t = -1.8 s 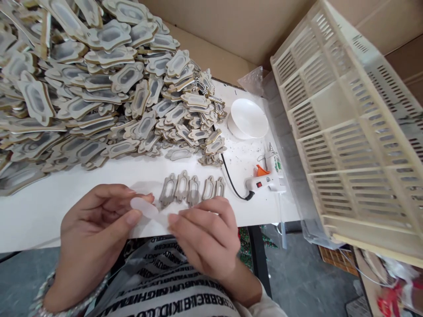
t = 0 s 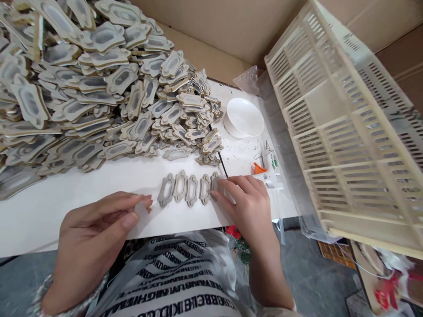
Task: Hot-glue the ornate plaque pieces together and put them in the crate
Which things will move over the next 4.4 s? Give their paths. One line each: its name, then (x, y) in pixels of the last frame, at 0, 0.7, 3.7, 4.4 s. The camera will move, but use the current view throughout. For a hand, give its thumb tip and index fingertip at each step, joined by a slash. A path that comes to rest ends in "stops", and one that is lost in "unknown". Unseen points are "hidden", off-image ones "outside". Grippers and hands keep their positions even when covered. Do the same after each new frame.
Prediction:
right hand: (214, 187)/(218, 185) (223, 201)/(221, 187) (257, 211)/(265, 204) (260, 233)/(255, 231)

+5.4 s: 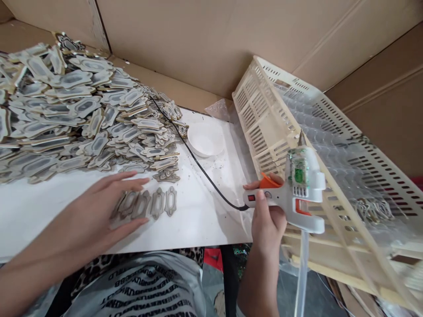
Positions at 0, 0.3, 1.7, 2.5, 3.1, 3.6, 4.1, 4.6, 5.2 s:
white hot glue gun: (297, 189) (262, 192) (224, 177) (211, 211) (204, 211) (204, 210) (205, 209) stops
ornate plaque frame: (119, 204) (112, 205) (186, 194) (149, 162) (144, 162) stops
left hand: (146, 213)/(142, 186) (118, 215)/(125, 186) (190, 204)/(188, 186) (153, 162)/(156, 152) (148, 164)/(152, 154) stops
right hand: (258, 189)/(264, 176) (222, 185)/(224, 180) (191, 185)/(190, 192) (191, 197)/(187, 206) (187, 200)/(183, 208) (188, 198)/(189, 213) (189, 198)/(192, 213) (191, 192)/(194, 199) (191, 195)/(195, 203)

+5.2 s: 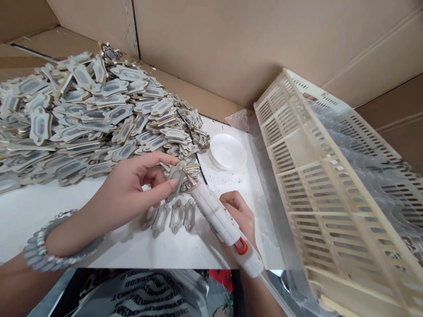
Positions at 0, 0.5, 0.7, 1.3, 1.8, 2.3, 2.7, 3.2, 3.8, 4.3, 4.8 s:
white hot glue gun: (223, 224) (228, 225) (215, 231) (212, 230) (212, 228) (211, 219) (242, 204) (244, 203) (249, 204) (260, 191) (261, 192)
ornate plaque frame: (176, 178) (172, 174) (172, 170) (172, 170) (172, 169) (173, 166) (185, 162) hidden hidden hidden hidden
ornate plaque frame: (149, 216) (149, 216) (149, 216) (149, 216) (149, 216) (149, 216) (149, 216) (149, 216) (159, 210) (218, 207) (220, 204)
left hand: (177, 179)/(181, 168) (172, 172)/(176, 163) (173, 171)/(175, 159) (170, 171)/(175, 157) (170, 169)/(174, 156) (167, 165)/(172, 156) (178, 166)/(185, 151) (172, 165)/(178, 150) (156, 219)/(165, 192) (204, 216)/(219, 199) (220, 205)/(216, 197)
right hand: (214, 210)/(217, 220) (216, 211)/(212, 220) (211, 218)/(204, 224) (210, 218)/(202, 225) (210, 219)/(204, 226) (216, 210)/(207, 215) (228, 198)/(229, 206) (231, 200)/(230, 203) (226, 199)/(225, 202) (227, 199)/(224, 191) (226, 199)/(227, 193)

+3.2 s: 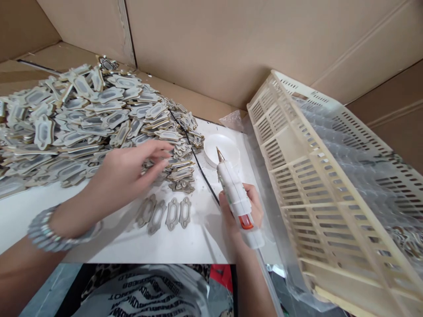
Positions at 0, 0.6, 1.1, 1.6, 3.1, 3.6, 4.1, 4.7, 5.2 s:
white hot glue gun: (237, 199) (240, 199) (249, 186) (251, 187) (220, 207) (221, 208) (224, 208) (209, 217) (210, 216)
ornate plaque frame: (145, 210) (155, 207) (209, 202) (211, 199) (180, 170) (180, 170) (178, 170) (172, 160) (173, 159)
left hand: (166, 164)/(172, 150) (152, 217)/(160, 190) (198, 212)/(211, 195) (212, 200)/(209, 194) (184, 169)/(179, 162) (183, 169)/(179, 162) (179, 169)/(177, 163) (175, 161)/(172, 153) (174, 163)/(173, 155)
right hand: (224, 197)/(223, 199) (218, 195)/(218, 199) (219, 194)/(217, 188) (218, 195)/(220, 190) (207, 206)/(206, 213) (209, 204)/(211, 216) (211, 206)/(213, 216) (208, 214)/(201, 219) (208, 213)/(205, 222)

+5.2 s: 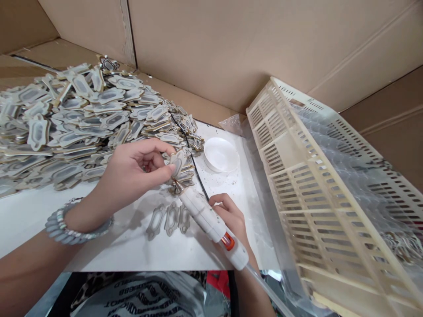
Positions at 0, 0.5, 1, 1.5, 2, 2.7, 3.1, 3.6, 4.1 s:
white hot glue gun: (210, 221) (210, 220) (227, 203) (230, 199) (230, 202) (222, 211) (209, 214) stops
ornate plaque frame: (156, 222) (156, 222) (156, 222) (156, 222) (161, 218) (170, 168) (177, 171) stops
left hand: (177, 167)/(175, 159) (174, 163)/(173, 155) (180, 161)/(184, 156) (178, 183)/(177, 180) (159, 229)/(169, 200) (174, 165)/(178, 150) (179, 168)/(181, 151) stops
right hand: (208, 218)/(205, 227) (207, 217)/(204, 226) (220, 200)/(220, 205) (224, 200)/(221, 206) (222, 200)/(220, 208) (216, 208)/(211, 216) (213, 211)/(203, 218) stops

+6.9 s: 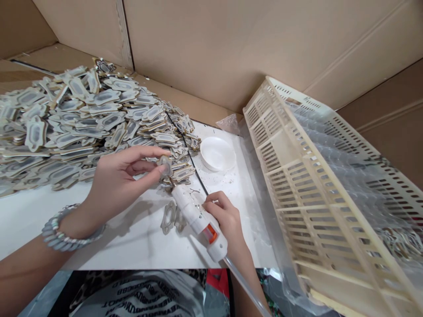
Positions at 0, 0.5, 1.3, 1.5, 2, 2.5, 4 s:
white hot glue gun: (198, 218) (212, 207) (215, 204) (215, 205) (219, 204) (218, 204) (197, 218)
ornate plaque frame: (165, 166) (163, 157) hidden hidden hidden hidden hidden
ornate plaque frame: (169, 217) (169, 217) (168, 217) (169, 216) (170, 183) (170, 180) (165, 180)
left hand: (166, 166)/(167, 155) (157, 161)/(161, 149) (161, 227)/(169, 205) (164, 225)/(175, 203) (175, 198)/(175, 170) (174, 192)/(174, 168) (170, 180)/(168, 163)
right hand: (203, 214)/(197, 218) (216, 205)/(209, 205) (221, 204)/(210, 204) (221, 204)/(210, 205) (219, 205)/(210, 205) (219, 206)/(209, 205) (204, 212)/(198, 217)

